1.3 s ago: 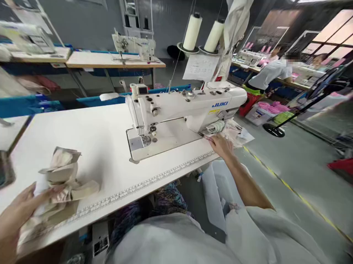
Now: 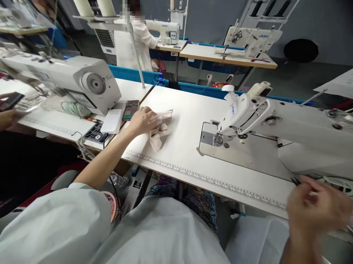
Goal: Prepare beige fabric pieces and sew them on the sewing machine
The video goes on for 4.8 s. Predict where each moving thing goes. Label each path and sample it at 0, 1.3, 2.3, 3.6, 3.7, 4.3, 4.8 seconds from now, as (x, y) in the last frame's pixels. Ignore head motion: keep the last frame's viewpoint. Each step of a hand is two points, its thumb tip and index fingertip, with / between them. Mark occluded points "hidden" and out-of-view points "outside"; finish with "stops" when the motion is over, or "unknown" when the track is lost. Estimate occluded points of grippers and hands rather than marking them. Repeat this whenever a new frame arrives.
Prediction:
small beige fabric stack: (159, 137) (165, 146) (167, 152) (161, 153) (160, 154) (175, 147) (183, 152)
large beige fabric stack: (161, 117) (151, 118) stops
left hand: (157, 122)/(157, 115) (161, 146)/(164, 134) (172, 149)/(174, 150) (161, 150)/(164, 150) (158, 150)/(160, 151) (179, 147)/(180, 151) (186, 149)/(184, 150)
right hand: (290, 180)/(285, 176) (173, 144)/(172, 142) (179, 147)/(174, 144) (187, 143)/(191, 146) (187, 153)/(191, 156) (278, 173)/(272, 176) outside/(348, 186)

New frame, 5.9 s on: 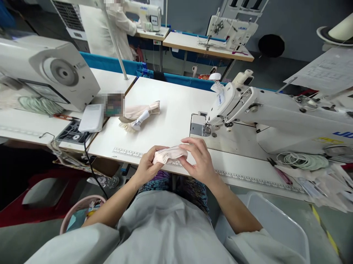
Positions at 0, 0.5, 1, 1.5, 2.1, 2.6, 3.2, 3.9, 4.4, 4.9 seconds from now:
small beige fabric stack: (169, 154) (166, 154) (166, 155) (169, 154) (156, 158) (147, 165) (134, 175) (147, 156) (164, 142) (174, 130)
small white paper slip: hidden hidden hidden hidden hidden (70, 206) (67, 211) (63, 218) hidden hidden
left hand: (166, 158)/(167, 150) (163, 159)/(165, 151) (163, 160)/(164, 153) (165, 154)/(165, 154) (153, 153)/(157, 160) (72, 203)/(78, 207) (81, 189)/(90, 175) (142, 156)/(146, 160) (164, 137)/(155, 139) (175, 128)/(168, 127)
right hand: (181, 155)/(178, 147) (178, 156)/(173, 146) (178, 156)/(174, 147) (177, 158)/(173, 152) (158, 154)/(164, 155) unknown

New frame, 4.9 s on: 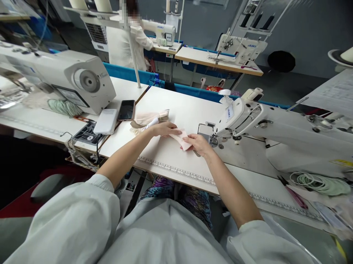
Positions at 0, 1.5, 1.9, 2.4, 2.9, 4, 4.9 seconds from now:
small beige fabric stack: (181, 139) (176, 138) (179, 136) (179, 133) (184, 127) (178, 121) (178, 121)
large beige fabric stack: (148, 117) (148, 117) (148, 117) (148, 117) (148, 117) (148, 117) (143, 125)
cream strap bundle with white label: (149, 125) (149, 125) (149, 125) (149, 125) (149, 125) (149, 125) (160, 140)
left hand: (183, 136)/(175, 134) (173, 130)/(167, 134) (177, 131)/(168, 133) (182, 128)/(179, 127) (187, 122)/(184, 121) (168, 105)/(168, 104) (144, 128)/(143, 127)
right hand: (181, 139)/(182, 139) (175, 139)/(176, 135) (178, 138)/(181, 137) (182, 136)/(185, 137) (191, 131)/(191, 130) (193, 131)/(190, 130) (160, 140)/(159, 131)

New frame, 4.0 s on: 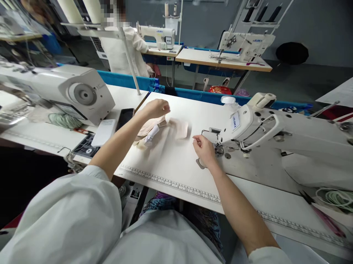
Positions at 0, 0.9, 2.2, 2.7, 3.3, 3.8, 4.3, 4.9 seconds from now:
large beige fabric stack: (150, 126) (139, 138) (166, 182) (163, 184) (161, 182) (164, 175) (164, 174) (167, 173)
cream strap bundle with white label: (151, 134) (161, 150) (247, 172) stops
left hand: (167, 114)/(167, 112) (141, 140)/(142, 138) (167, 175)/(172, 165) (166, 180)/(169, 171) (170, 173)/(171, 163) (168, 167)/(167, 152) (165, 166)/(165, 150) (168, 169)/(167, 153)
right hand: (195, 141)/(192, 139) (159, 151)/(159, 142) (179, 165)/(176, 166) (177, 164)/(176, 167) (178, 163)/(177, 168) (176, 164)/(176, 167) (182, 163)/(180, 166) (177, 167)/(176, 171)

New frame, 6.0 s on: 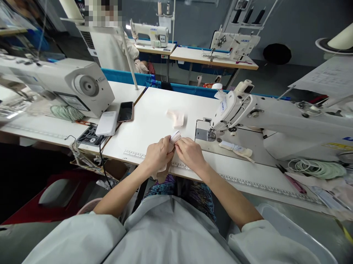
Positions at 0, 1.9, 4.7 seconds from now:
large beige fabric stack: (169, 153) (158, 142) (158, 153)
left hand: (169, 151)/(169, 137) (163, 138)/(164, 137) (160, 145)/(162, 143)
right hand: (177, 145)/(176, 148) (281, 162)/(277, 160) (230, 194)/(228, 199)

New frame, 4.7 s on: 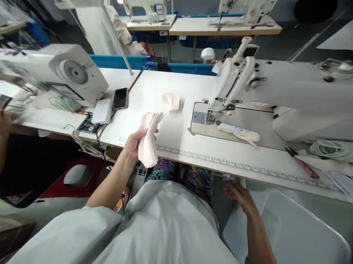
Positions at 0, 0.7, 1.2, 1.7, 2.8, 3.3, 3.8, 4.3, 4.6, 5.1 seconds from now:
large beige fabric stack: (149, 138) (106, 130) (95, 131) (84, 132) (90, 141) (94, 129) (118, 117) (116, 117) (130, 119) (130, 119)
white paper sheet with handwriting: hidden hidden hidden hidden (126, 128) (120, 145) (127, 109) (106, 100) (133, 117) (180, 145)
left hand: (150, 130)/(154, 128) (144, 136)/(144, 132) (144, 140)/(144, 133) (144, 142)/(144, 135) (142, 135)/(148, 133) (124, 129)/(128, 125) (134, 109)/(128, 109) (101, 96)/(103, 97) (131, 110)/(134, 110) (179, 144)/(178, 148)
right hand: (229, 178)/(228, 183) (146, 137)/(146, 124) (144, 137)/(142, 123) (143, 138)/(140, 129) (140, 125)/(143, 124) (146, 118)/(148, 118) (152, 118)/(152, 120) (144, 117)/(145, 120) (153, 118)/(156, 122) (205, 146)/(195, 140)

